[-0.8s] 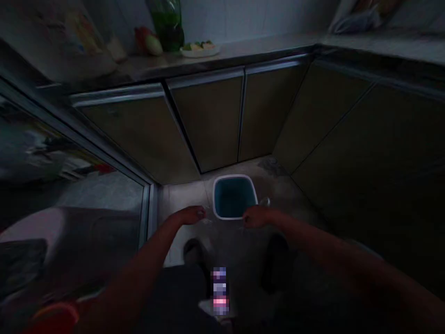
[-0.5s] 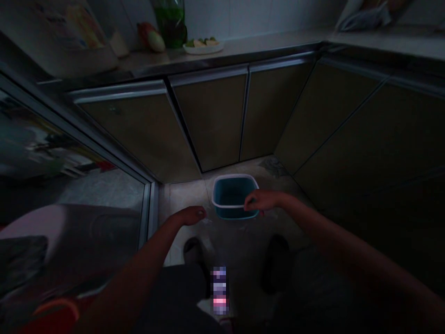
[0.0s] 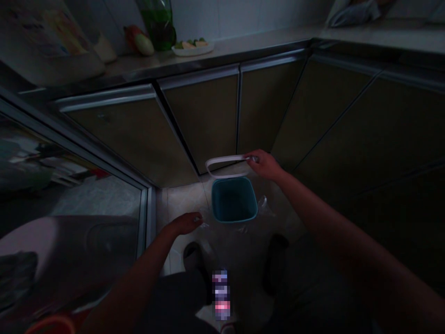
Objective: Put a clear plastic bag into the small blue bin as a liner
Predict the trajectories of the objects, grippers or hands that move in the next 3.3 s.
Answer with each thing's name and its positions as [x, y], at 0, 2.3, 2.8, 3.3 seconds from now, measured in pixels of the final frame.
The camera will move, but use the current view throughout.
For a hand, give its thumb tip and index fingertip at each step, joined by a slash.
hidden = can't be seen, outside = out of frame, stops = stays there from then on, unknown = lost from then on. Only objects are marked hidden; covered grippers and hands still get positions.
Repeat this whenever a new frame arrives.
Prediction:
clear plastic bag: [236, 243] [245, 322] [238, 243] [241, 218]
right hand: [247, 161]/[243, 159] outside [313, 182]/[312, 185] [306, 195]/[298, 164]

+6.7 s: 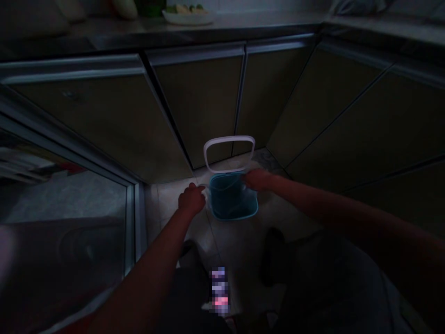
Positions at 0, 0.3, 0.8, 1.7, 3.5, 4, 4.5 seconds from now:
left hand: [202, 194]/[204, 187] [201, 192]/[203, 187] [213, 211]/[217, 204] [207, 207]/[209, 208] [206, 218]/[206, 219] [211, 208]/[208, 208] [209, 195]/[207, 194]
right hand: [247, 184]/[245, 182] [264, 190]/[263, 188] [251, 208]/[241, 205] [247, 211]/[235, 198] [264, 200]/[260, 201] [262, 195]/[258, 191] [257, 213]/[254, 203]

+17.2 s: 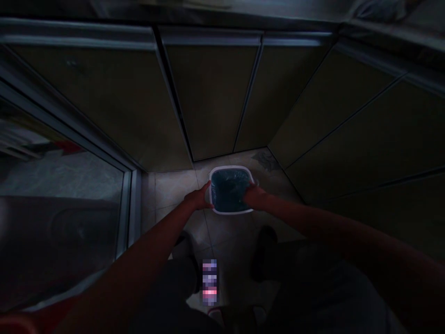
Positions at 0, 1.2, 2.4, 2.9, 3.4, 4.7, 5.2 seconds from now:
clear plastic bag: [230, 190] [236, 191] [236, 191] [236, 191] [236, 191] [233, 190] [248, 199]
white hinged bin rim: [232, 190] [239, 192] [239, 190] [241, 158] [235, 147] stops
left hand: [213, 208]/[209, 184] [207, 167]/[184, 132] [221, 247]/[227, 222] [218, 240]/[222, 213] [216, 239]/[220, 213] [197, 192]/[197, 187] [196, 179]/[194, 173]

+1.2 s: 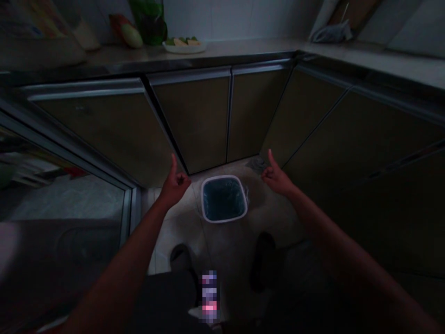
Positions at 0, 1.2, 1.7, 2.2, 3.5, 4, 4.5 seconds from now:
clear plastic bag: [224, 199] [224, 199] [224, 199] [224, 199] [224, 197] [227, 203] [231, 249]
white hinged bin rim: [224, 199] [224, 196] [221, 168] [219, 158] stops
left hand: [193, 178]/[172, 150] [212, 252]/[219, 228] [210, 246]/[214, 220] [209, 246]/[213, 220] [191, 202]/[191, 197] [182, 189]/[181, 184] [119, 238]/[121, 215]
right hand: [261, 177]/[269, 151] [241, 217]/[235, 220] [238, 169]/[232, 165] [238, 167]/[238, 149] [252, 188]/[248, 191] [264, 182]/[260, 181] [309, 208]/[304, 195]

